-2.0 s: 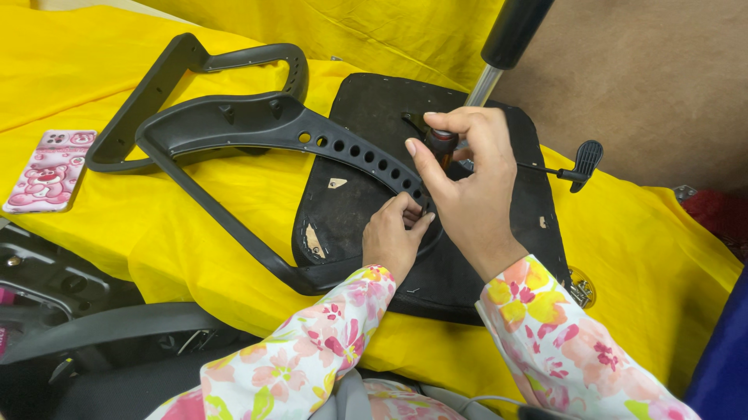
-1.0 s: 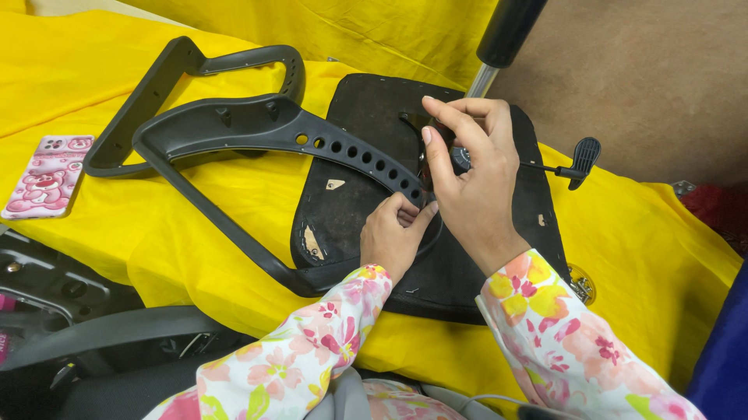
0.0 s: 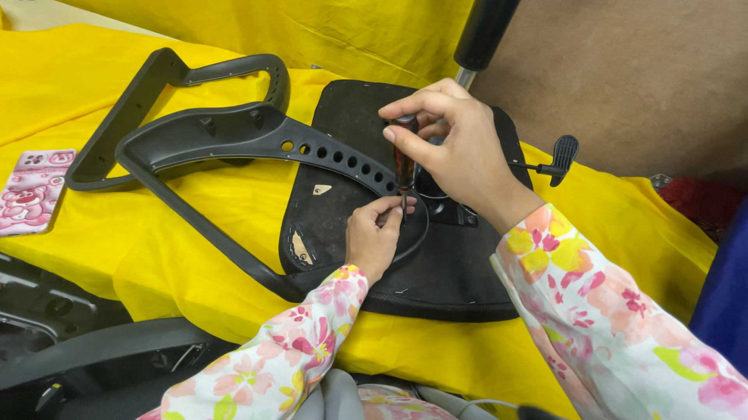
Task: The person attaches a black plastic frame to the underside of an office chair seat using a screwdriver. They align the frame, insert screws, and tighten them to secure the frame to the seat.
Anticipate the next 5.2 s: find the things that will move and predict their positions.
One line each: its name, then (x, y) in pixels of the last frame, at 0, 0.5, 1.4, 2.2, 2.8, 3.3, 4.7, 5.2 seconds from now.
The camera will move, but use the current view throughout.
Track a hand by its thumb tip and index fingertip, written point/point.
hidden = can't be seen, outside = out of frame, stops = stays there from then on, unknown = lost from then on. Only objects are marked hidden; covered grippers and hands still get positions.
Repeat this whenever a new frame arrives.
screwdriver with dark red handle: (404, 161) (402, 162) (410, 167) (417, 167) (418, 166) (415, 169) stops
left hand: (398, 207)/(410, 200) (408, 212)/(408, 206) (411, 215)/(409, 211) (411, 218)/(407, 214) (411, 218)/(406, 214) (413, 216)/(405, 215) (413, 220)/(402, 221) (418, 226)/(400, 222)
right hand: (390, 134)/(387, 113) (393, 138)/(386, 113) (398, 146)/(409, 125) (420, 146)/(426, 110) (421, 140)/(426, 115) (418, 139)/(417, 122) (412, 143)/(423, 128) (417, 136)/(418, 118)

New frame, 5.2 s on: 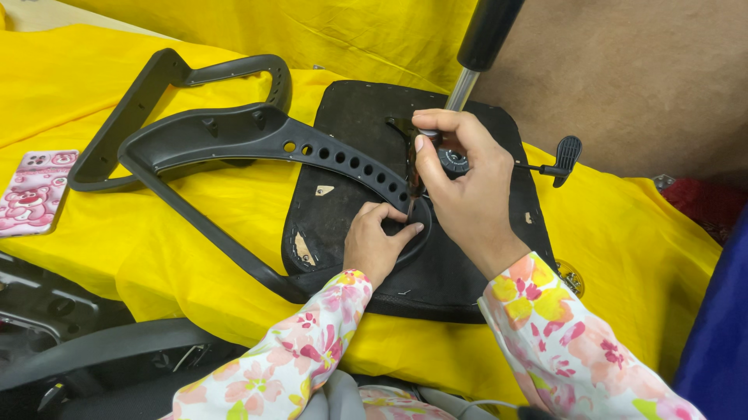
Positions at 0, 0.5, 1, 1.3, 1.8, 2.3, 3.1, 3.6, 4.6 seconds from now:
screwdriver with dark red handle: (416, 170) (417, 164) (418, 172) (415, 169) (420, 171) (414, 165) (413, 169) (411, 172) (497, 200)
left hand: (421, 227)/(402, 224) (434, 238)/(400, 212) stops
right hand: (422, 138)/(422, 120) (418, 135)/(423, 116) (409, 140)/(419, 125) (407, 142)/(409, 128) (406, 142)/(413, 123) (413, 141)/(407, 124) (404, 142)/(410, 120) (403, 146)/(410, 128) (537, 214)/(542, 224)

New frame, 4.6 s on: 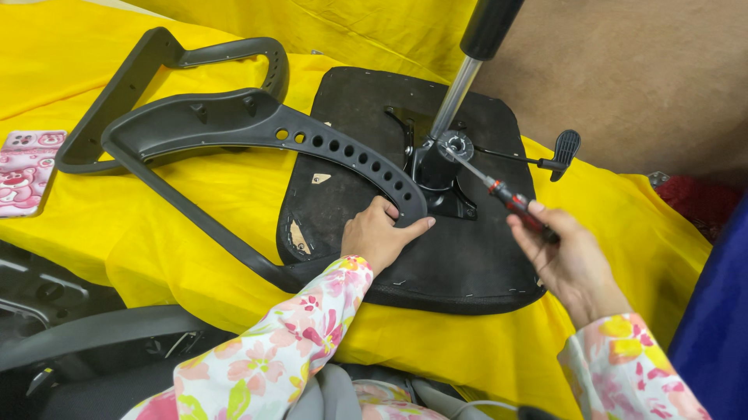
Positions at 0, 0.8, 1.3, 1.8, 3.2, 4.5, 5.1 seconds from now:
screwdriver with dark red handle: (497, 189) (448, 163) (369, 191) (368, 187) (418, 172) (435, 169) (436, 149)
left hand: (432, 224)/(392, 217) (432, 225)/(396, 228) (414, 225)/(395, 223) (423, 227)/(398, 221) (405, 217)/(397, 224) (420, 222)/(390, 212) (426, 227)/(390, 210)
right hand: (537, 204)/(542, 214) (433, 209)/(450, 208) (399, 208)/(396, 195) (399, 210)/(397, 195) (410, 212)/(428, 202) (444, 207)/(441, 187) (429, 139)/(440, 91)

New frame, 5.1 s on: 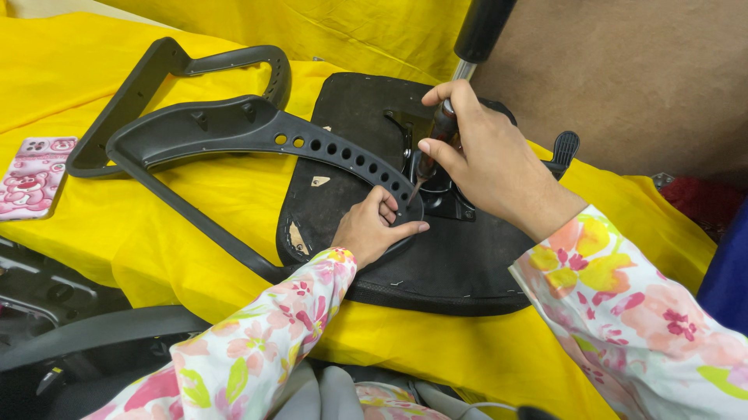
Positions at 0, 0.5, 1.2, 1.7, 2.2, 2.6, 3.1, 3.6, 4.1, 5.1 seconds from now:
screwdriver with dark red handle: (431, 152) (416, 153) (396, 146) (393, 149) (395, 150) (397, 150) (399, 149) (405, 153) (406, 156) (401, 158)
right hand: (424, 142)/(435, 95) (406, 147)/(415, 104) (393, 145)/(380, 110) (380, 124)/(382, 93) (389, 117)/(387, 100) (384, 120)/(385, 99) (392, 122)/(388, 95) (394, 122)/(400, 106) (393, 123)/(397, 113) (393, 137)/(398, 119)

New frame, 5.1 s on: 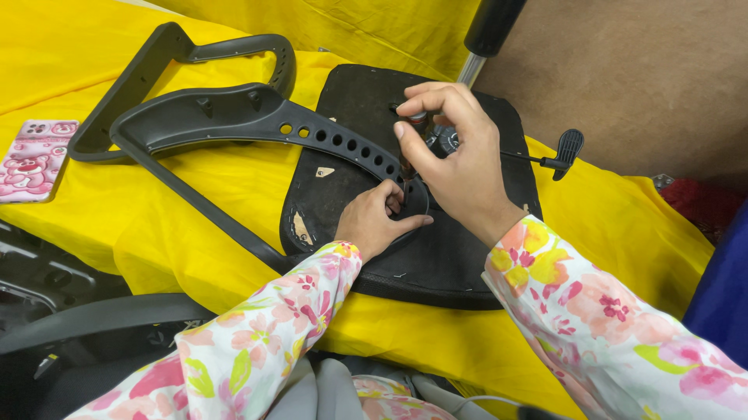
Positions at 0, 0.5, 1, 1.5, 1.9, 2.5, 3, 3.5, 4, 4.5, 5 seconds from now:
right hand: (403, 127)/(409, 109) (418, 127)/(420, 107) (421, 123)/(422, 107) (421, 116)/(424, 102) (413, 133)/(425, 113) (411, 126)/(422, 108) (428, 126)/(424, 111) (436, 121)/(424, 110) (420, 124)/(428, 101) (410, 128)/(412, 102) (408, 127)/(413, 113)

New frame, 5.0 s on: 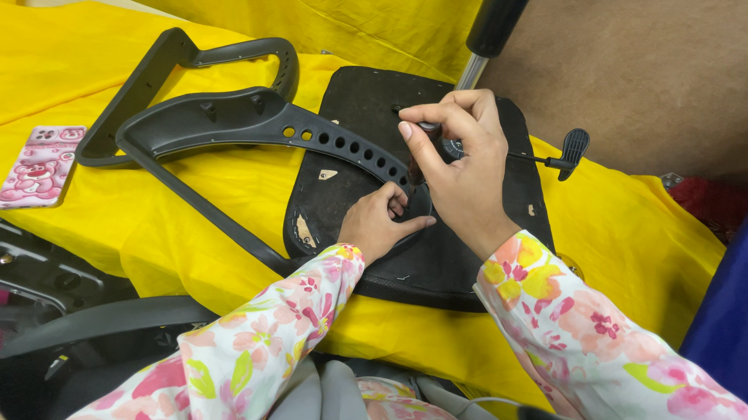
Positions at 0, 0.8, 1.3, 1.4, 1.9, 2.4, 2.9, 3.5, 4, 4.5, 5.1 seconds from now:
right hand: (408, 128)/(412, 115) (425, 129)/(413, 112) (412, 131)/(420, 105) (415, 134)/(415, 110) (410, 139)/(407, 110) (399, 133)/(400, 115) (398, 129)/(401, 109) (406, 118)/(408, 97) (407, 120)/(413, 101) (406, 125)/(412, 102) (400, 122)/(407, 103)

